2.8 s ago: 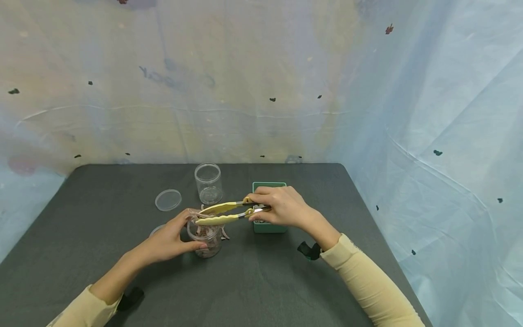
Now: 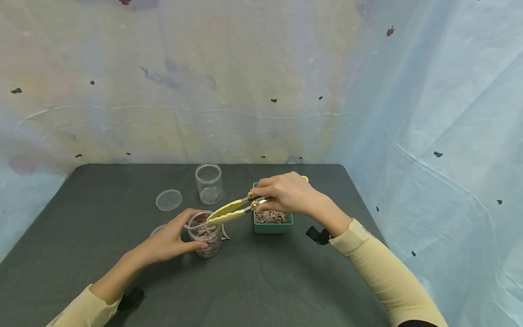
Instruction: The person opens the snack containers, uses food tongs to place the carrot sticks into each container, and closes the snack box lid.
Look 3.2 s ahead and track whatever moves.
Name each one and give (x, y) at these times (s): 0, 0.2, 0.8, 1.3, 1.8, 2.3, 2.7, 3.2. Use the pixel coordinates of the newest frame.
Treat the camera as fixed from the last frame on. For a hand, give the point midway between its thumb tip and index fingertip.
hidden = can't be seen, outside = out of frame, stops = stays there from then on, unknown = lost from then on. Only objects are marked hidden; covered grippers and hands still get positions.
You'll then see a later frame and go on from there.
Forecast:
yellow food tongs: (249, 203) (245, 203) (241, 204) (236, 205) (246, 202) (291, 194) (292, 200) (288, 200)
right hand: (252, 207) (248, 206) (243, 208) (236, 209) (249, 205) (291, 197) (293, 202) (288, 202)

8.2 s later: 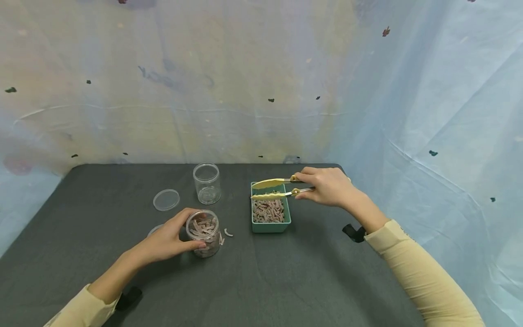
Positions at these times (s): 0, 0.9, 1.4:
right hand: (292, 190) (282, 191) (279, 190)

